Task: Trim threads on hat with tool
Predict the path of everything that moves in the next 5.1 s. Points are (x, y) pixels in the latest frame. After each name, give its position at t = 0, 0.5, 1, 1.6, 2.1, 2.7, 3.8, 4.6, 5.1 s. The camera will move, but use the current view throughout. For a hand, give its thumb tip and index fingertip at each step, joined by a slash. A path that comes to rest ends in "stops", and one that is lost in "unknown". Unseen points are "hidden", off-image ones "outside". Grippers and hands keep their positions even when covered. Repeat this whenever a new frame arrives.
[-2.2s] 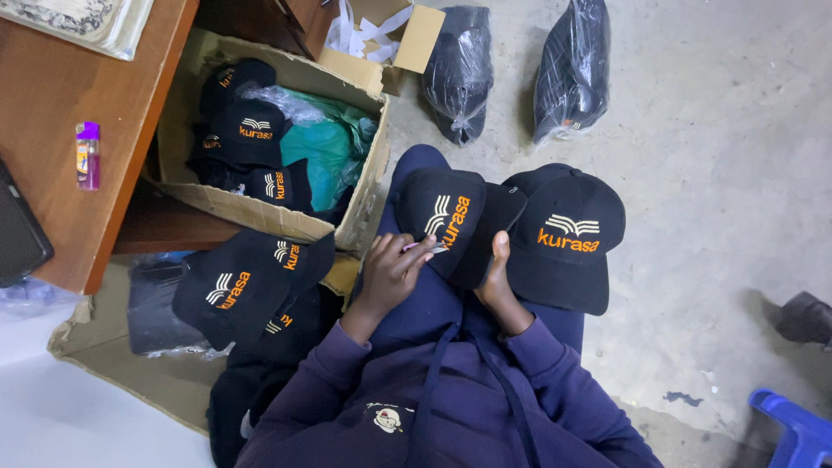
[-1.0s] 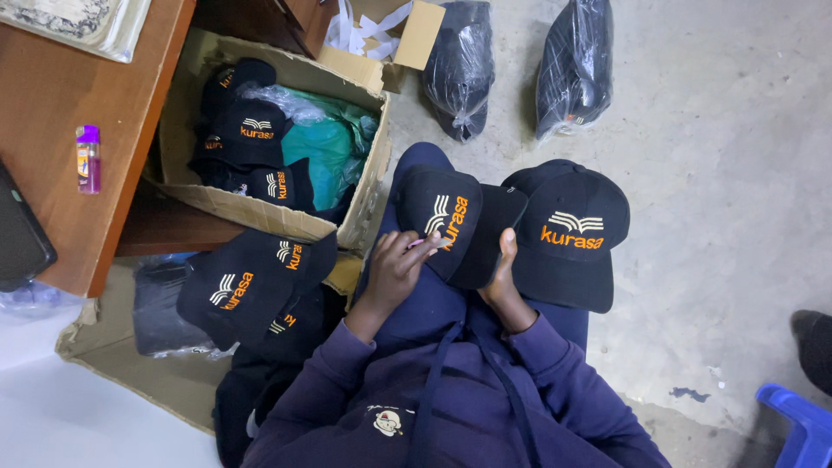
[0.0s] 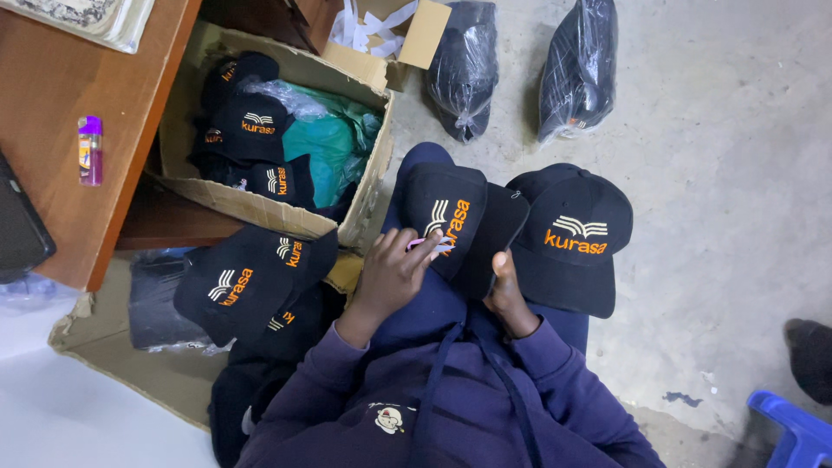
black kurasa cap: (459, 225) (460, 225) (461, 225) (459, 226) (458, 226) (457, 225) (448, 216) stops
right hand: (498, 261)/(476, 229) (497, 262)/(480, 231) (496, 260)/(480, 231) (489, 263)/(474, 230) (490, 265)/(475, 229) (492, 270)/(476, 230) (478, 291)/(481, 236) (480, 290)/(482, 238) (489, 279)/(472, 231)

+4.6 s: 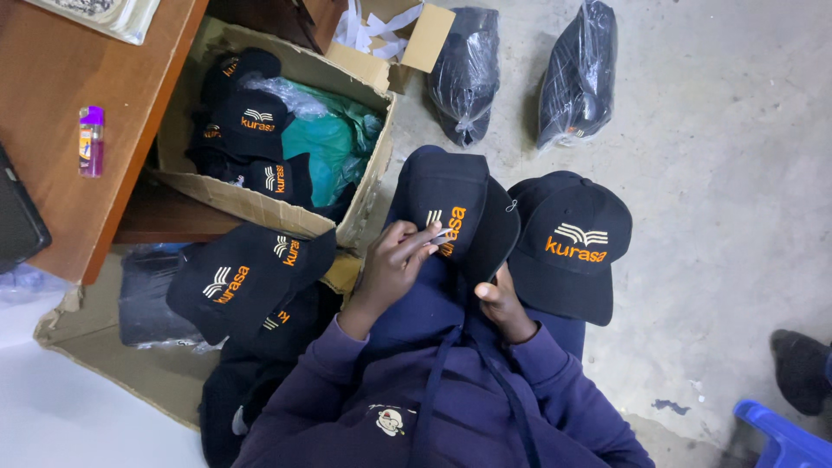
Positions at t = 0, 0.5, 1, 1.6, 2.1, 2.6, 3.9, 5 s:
pink thread snips: (435, 238) (427, 238) (430, 279) hidden hidden (529, 300) (431, 230) (430, 232)
black kurasa cap: (460, 218) (460, 217) (469, 220) (312, 280) (189, 342) stops
black kurasa cap: (573, 247) (573, 247) (573, 247) (573, 247) (573, 247) (578, 230) (480, 222) (481, 224)
left hand: (437, 254)/(441, 237) (433, 252)/(442, 243) (450, 277)/(449, 275) (258, 239)/(258, 240) (366, 264)/(368, 253) (536, 294)/(547, 266) (444, 249)/(450, 230) (441, 246)/(448, 234)
right hand: (480, 294)/(483, 242) (491, 284)/(474, 235) (508, 276)/(488, 246) (432, 293)/(419, 302) (433, 288)/(424, 285) (453, 282)/(447, 277) (520, 267)/(490, 242) (525, 270)/(498, 243)

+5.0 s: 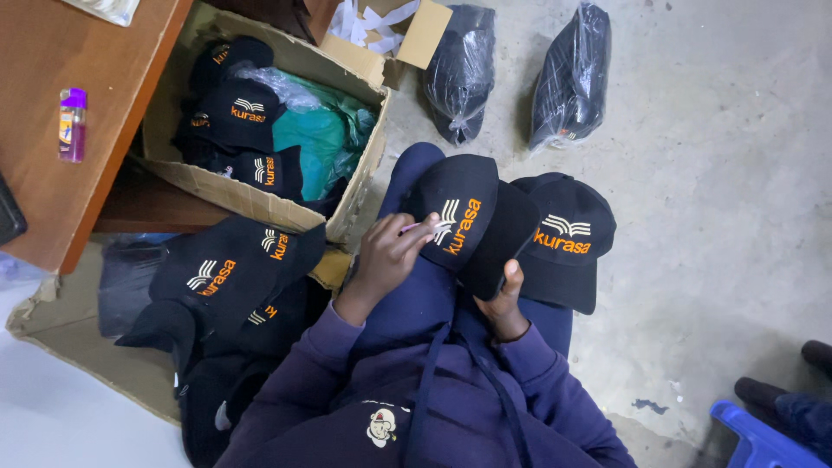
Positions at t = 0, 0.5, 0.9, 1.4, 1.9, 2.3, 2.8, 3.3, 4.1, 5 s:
pink thread snips: (421, 229) (421, 231) (418, 231) (419, 243) (423, 241) (424, 241) (425, 241) (421, 237) (442, 244) (442, 247)
left hand: (432, 243)/(439, 231) (433, 241)/(440, 231) (433, 240)/(439, 228) (432, 253)/(434, 233) (438, 253)/(439, 233) (436, 253)/(439, 231) (440, 252)/(441, 232) (433, 247)/(439, 234) (450, 259)/(450, 245) (448, 264)/(453, 248)
right hand: (515, 270)/(488, 242) (505, 275)/(481, 245) (516, 263)/(489, 241) (526, 259)/(489, 236) (526, 259)/(491, 232) (531, 260)/(494, 232) (526, 261)/(489, 233) (530, 259)/(492, 231) (517, 256)/(480, 233) (502, 261)/(470, 245)

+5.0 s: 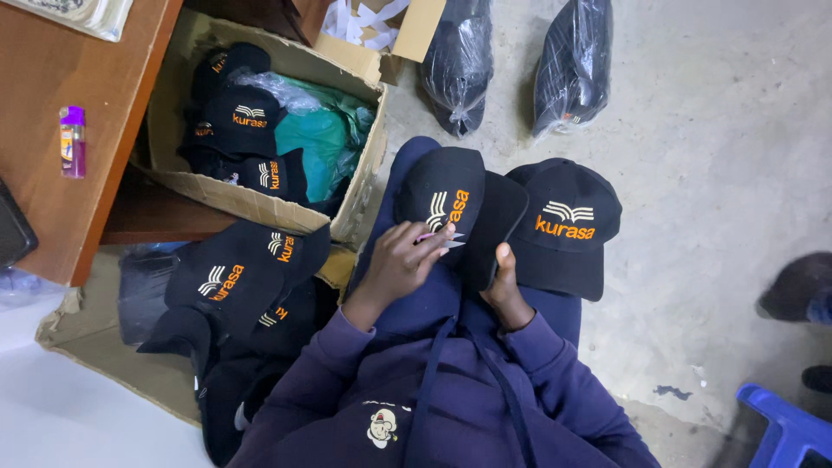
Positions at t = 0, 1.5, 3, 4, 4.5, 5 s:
pink thread snips: (439, 239) (437, 230) (441, 244) (428, 233) (419, 262) (458, 307)
black kurasa cap: (463, 214) (465, 215) (464, 217) (462, 215) (463, 211) (464, 196)
left hand: (446, 256)/(451, 240) (441, 246)/(443, 238) (448, 259)/(450, 242) (438, 249)/(438, 236) (436, 264)/(453, 256) (471, 306)/(479, 267)
right hand: (502, 251)/(469, 236) (515, 249)/(475, 229) (523, 234)/(483, 216) (511, 244)/(474, 226) (500, 259)/(470, 238) (483, 276)/(478, 259)

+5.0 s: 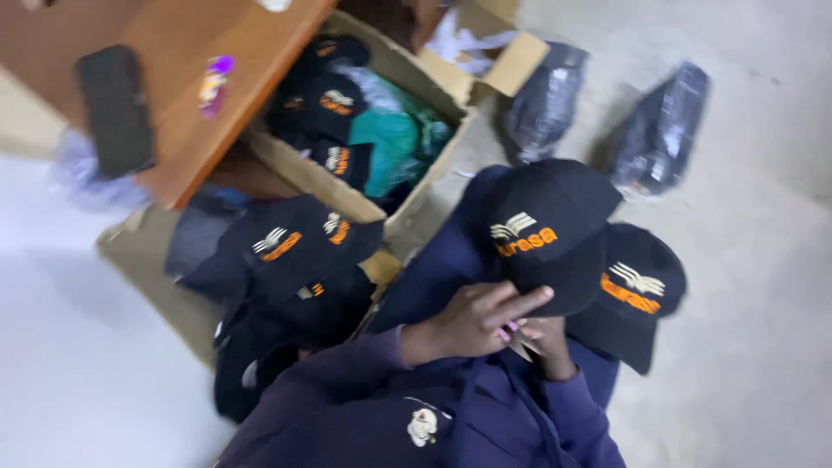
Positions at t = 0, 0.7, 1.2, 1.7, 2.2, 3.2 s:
pink thread snips: (517, 337) (296, 217) (600, 362) (520, 269) (530, 255) (514, 253)
black kurasa cap: (546, 234) (243, 284) (258, 298) stops
black kurasa cap: (630, 292) (630, 292) (624, 292) (540, 196) (554, 250) (550, 252)
left hand: (530, 339)/(551, 304) (290, 228)/(287, 230) (596, 367)/(623, 344) (540, 271)/(542, 247) (533, 277)/(549, 253) (516, 268)/(524, 249)
right hand: (531, 315)/(529, 297) (492, 288)/(490, 279) (474, 290)/(479, 279) (559, 287)/(545, 271) (587, 303)/(567, 273) (597, 304)/(562, 274)

